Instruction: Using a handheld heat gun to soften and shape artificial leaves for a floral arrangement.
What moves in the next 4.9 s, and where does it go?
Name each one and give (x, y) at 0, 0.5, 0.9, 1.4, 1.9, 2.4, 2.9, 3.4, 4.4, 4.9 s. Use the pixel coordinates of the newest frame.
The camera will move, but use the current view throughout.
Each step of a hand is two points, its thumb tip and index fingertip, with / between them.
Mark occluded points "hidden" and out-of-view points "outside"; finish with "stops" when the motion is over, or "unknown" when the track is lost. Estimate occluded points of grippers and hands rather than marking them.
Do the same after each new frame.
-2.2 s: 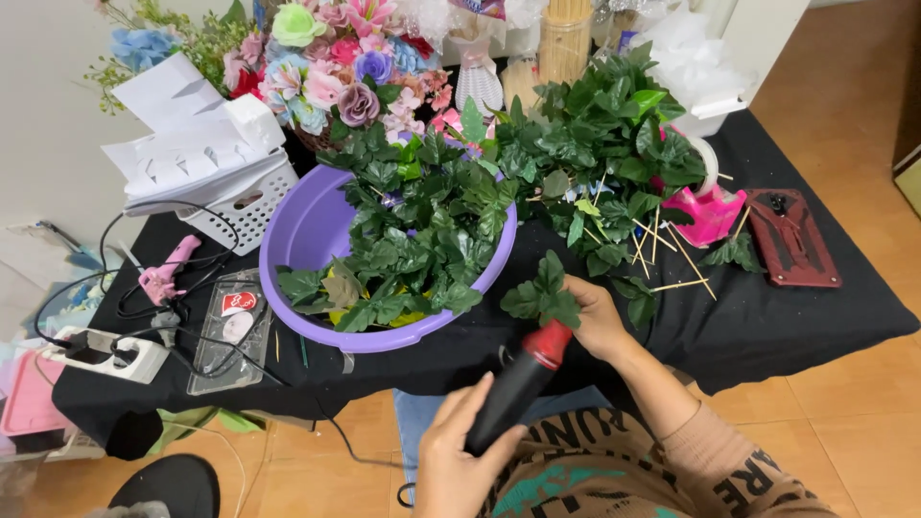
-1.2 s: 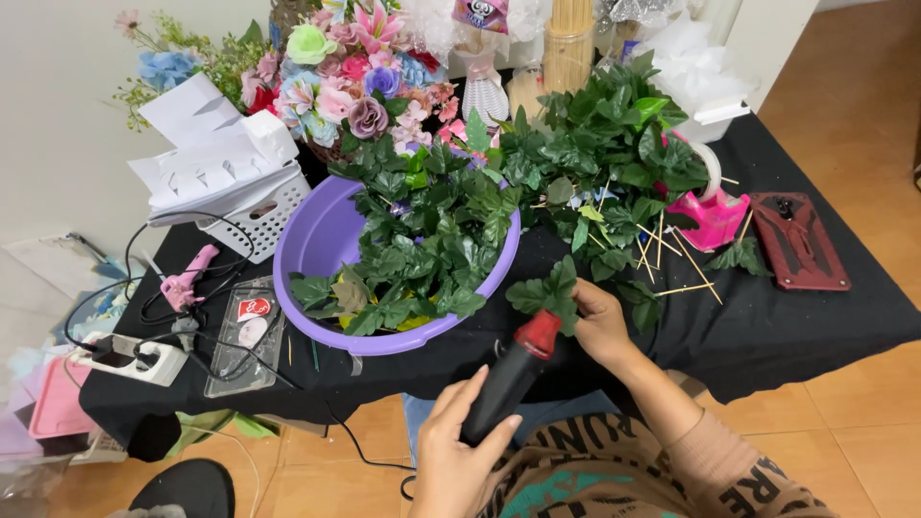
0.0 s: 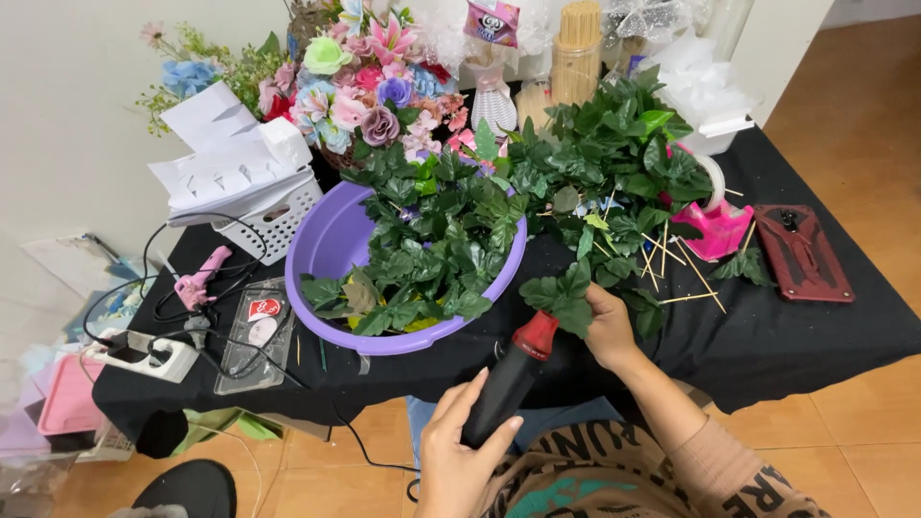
right hand: (559, 308)/(557, 292) (559, 310)/(559, 314) (555, 313)/(552, 312) (554, 314)/(550, 315) (556, 312)/(558, 321) (555, 315)/(554, 321) (553, 316)/(553, 319) (549, 318)/(548, 310) (551, 318)/(553, 315) (552, 313)/(553, 300)

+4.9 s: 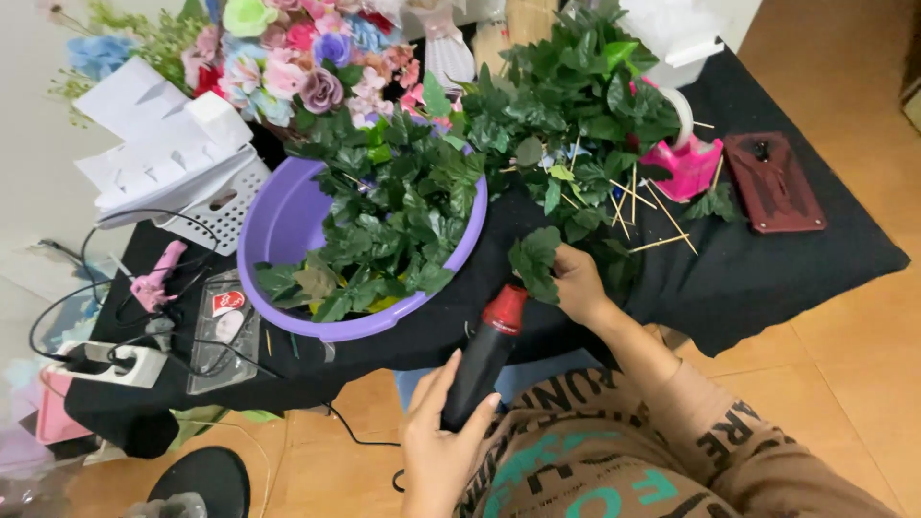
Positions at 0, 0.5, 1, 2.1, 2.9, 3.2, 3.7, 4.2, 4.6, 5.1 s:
black and red heat gun: (482, 358) (498, 356) (474, 352) (493, 360) (469, 367) (462, 372) (430, 395) (420, 381) stops
artificial leaf sprig with lobed leaves: (535, 263) (523, 265) (533, 278) (523, 258) (540, 223) (496, 153) (274, 152) (295, 227) (309, 245) (251, 223)
left hand: (492, 397)/(457, 350) (504, 393)/(474, 346) (486, 389)/(452, 347) (498, 399)/(468, 351) (478, 406)/(444, 362) (471, 413)/(436, 366) (441, 433)/(402, 389) (421, 415)/(399, 371) (418, 418)/(399, 375) (414, 418)/(393, 374)
right hand: (522, 275)/(522, 261) (526, 273)/(523, 263) (527, 276)/(522, 268) (524, 278)/(518, 265) (539, 257)/(536, 242) (492, 199)/(488, 176) (289, 185)/(294, 182) (317, 203)/(316, 189) (315, 224)/(295, 242) (271, 216)/(268, 216)

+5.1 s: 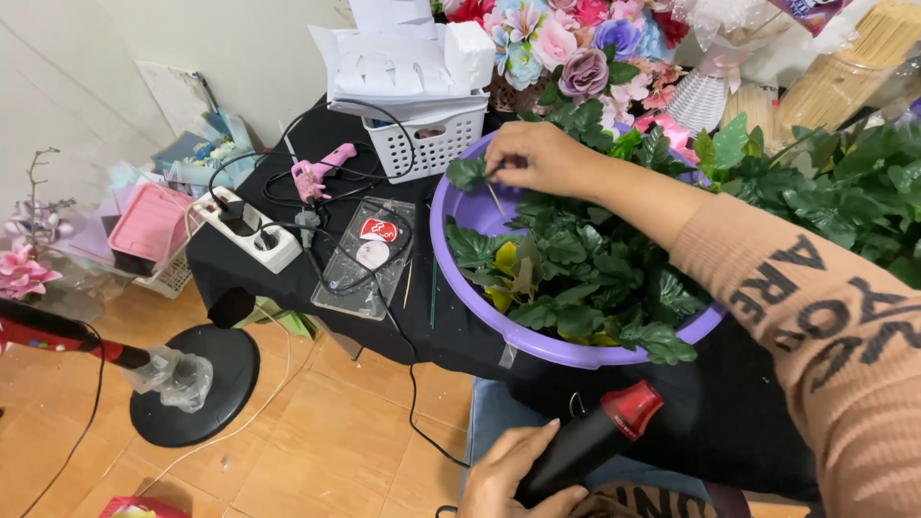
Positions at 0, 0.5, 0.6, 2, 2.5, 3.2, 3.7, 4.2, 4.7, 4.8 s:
black and red heat gun: (590, 443) (592, 450) (590, 450) (454, 369) (508, 423) (704, 509) (729, 484) (745, 489) (758, 487) (754, 482)
artificial leaf sprig with lobed leaves: (468, 174) (469, 227) (470, 225) (477, 227) (479, 235) stops
artificial sprig with three oval leaves: (838, 423) (838, 423) (838, 423) (838, 423) (838, 423) (838, 423) (804, 390) (773, 393) (769, 407) (763, 414)
left hand: (583, 486)/(562, 417) (584, 492)/(563, 421) (584, 495)/(563, 423) (468, 408)/(426, 363) (514, 470)/(480, 406) outside/(679, 472) outside/(695, 450) outside/(714, 459) outside/(722, 454) outside/(720, 450)
right hand: (494, 179)/(492, 177) (515, 226)/(498, 242) (517, 225)/(495, 236) (533, 214)/(496, 219) (709, 267)/(680, 234) outside (853, 400)/(838, 388) (823, 400)/(813, 390) (818, 405)/(813, 397) (819, 408)/(816, 402)

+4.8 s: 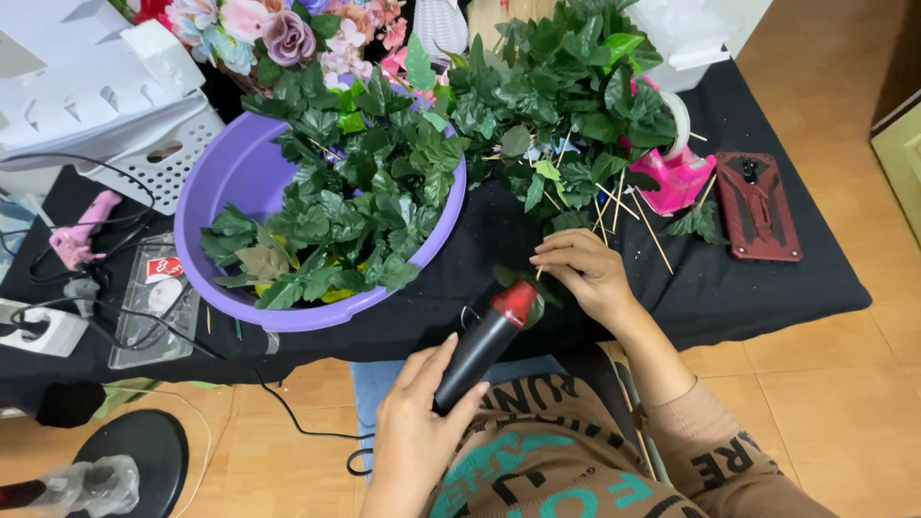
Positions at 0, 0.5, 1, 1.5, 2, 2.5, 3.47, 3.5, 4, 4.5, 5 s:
black and red heat gun: (484, 348) (495, 355) (484, 344) (511, 363) (504, 344) (483, 336) (449, 330) (444, 332) (455, 341) (488, 355) (483, 358)
artificial sprig with three oval leaves: (524, 286) (519, 279) (523, 275) (531, 273) (529, 264) (529, 272) (540, 279) (540, 272) (538, 265) (532, 266) (528, 269)
left hand: (479, 387)/(455, 335) (491, 397)/(464, 342) (484, 388)/(453, 333) (505, 404)/(485, 345) (497, 386)/(469, 329) (477, 377)/(451, 325) (452, 371)/(418, 329) (447, 369)/(412, 328) (455, 379)/(422, 333) (482, 394)/(454, 342) (479, 396)/(451, 344)
right hand: (542, 265)/(535, 262) (543, 260)/(536, 253) (542, 262)/(535, 254) (550, 255)/(540, 252) (549, 255)/(539, 252) (548, 258)/(538, 257) (549, 264)/(537, 260) (549, 265)/(538, 258) (556, 254)/(544, 247) stops

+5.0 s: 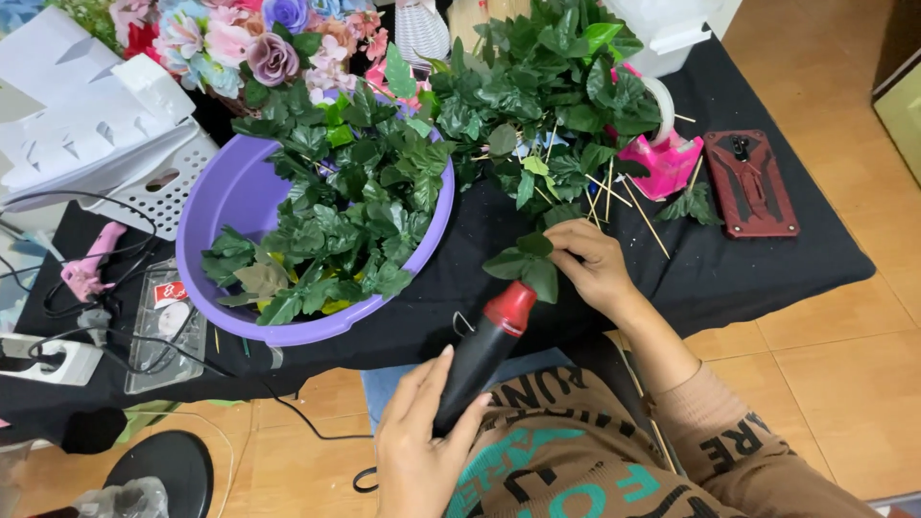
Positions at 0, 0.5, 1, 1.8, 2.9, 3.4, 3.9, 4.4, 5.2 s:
black and red heat gun: (482, 358) (490, 347) (480, 341) (475, 353) (464, 338) (453, 337) (462, 344) (461, 346) (476, 342)
artificial sprig with three oval leaves: (525, 266) (523, 268) (530, 275) (524, 266) (532, 294) (530, 275) (527, 275) (527, 262) (549, 268)
left hand: (480, 396)/(449, 347) (488, 386)/(456, 335) (478, 380)/(447, 333) (473, 392)/(439, 344) (466, 375)/(431, 331) (457, 377)/(421, 332) (464, 383)/(427, 337) (465, 384)/(429, 340) (476, 381)/(445, 334)
right hand: (549, 249)/(539, 244) (546, 252)/(538, 248) (545, 255)/(535, 252) (546, 250)/(537, 244) (539, 265)/(528, 267) (542, 254)/(532, 255) (544, 256)/(536, 251) (547, 245)/(539, 243) (551, 256)/(542, 252)

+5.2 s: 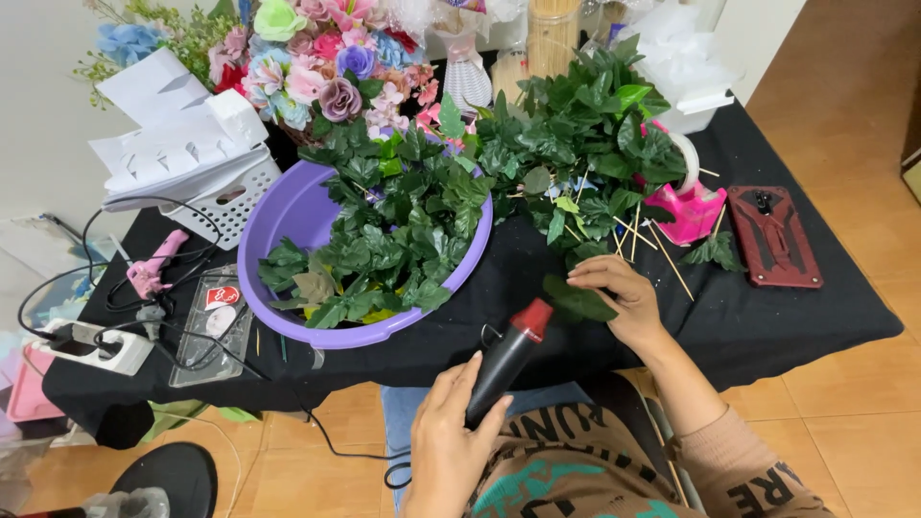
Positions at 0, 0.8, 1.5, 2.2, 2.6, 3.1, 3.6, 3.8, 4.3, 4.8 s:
black and red heat gun: (505, 363) (513, 369) (513, 362) (514, 368) (517, 364) (519, 359) (524, 357) (506, 346) (501, 341) (483, 346)
artificial sprig with three oval leaves: (577, 299) (561, 297) (577, 297) (588, 297) (569, 296) (568, 291) (561, 296) (567, 304) (564, 318) (588, 282)
left hand: (503, 400)/(476, 352) (509, 406)/(480, 357) (508, 400)/(481, 350) (507, 405)/(484, 358) (512, 403)/(482, 355) (512, 399)/(485, 347) (514, 394)/(490, 344) (500, 383)/(474, 337) (496, 378)/(469, 336) (484, 382)/(454, 344)

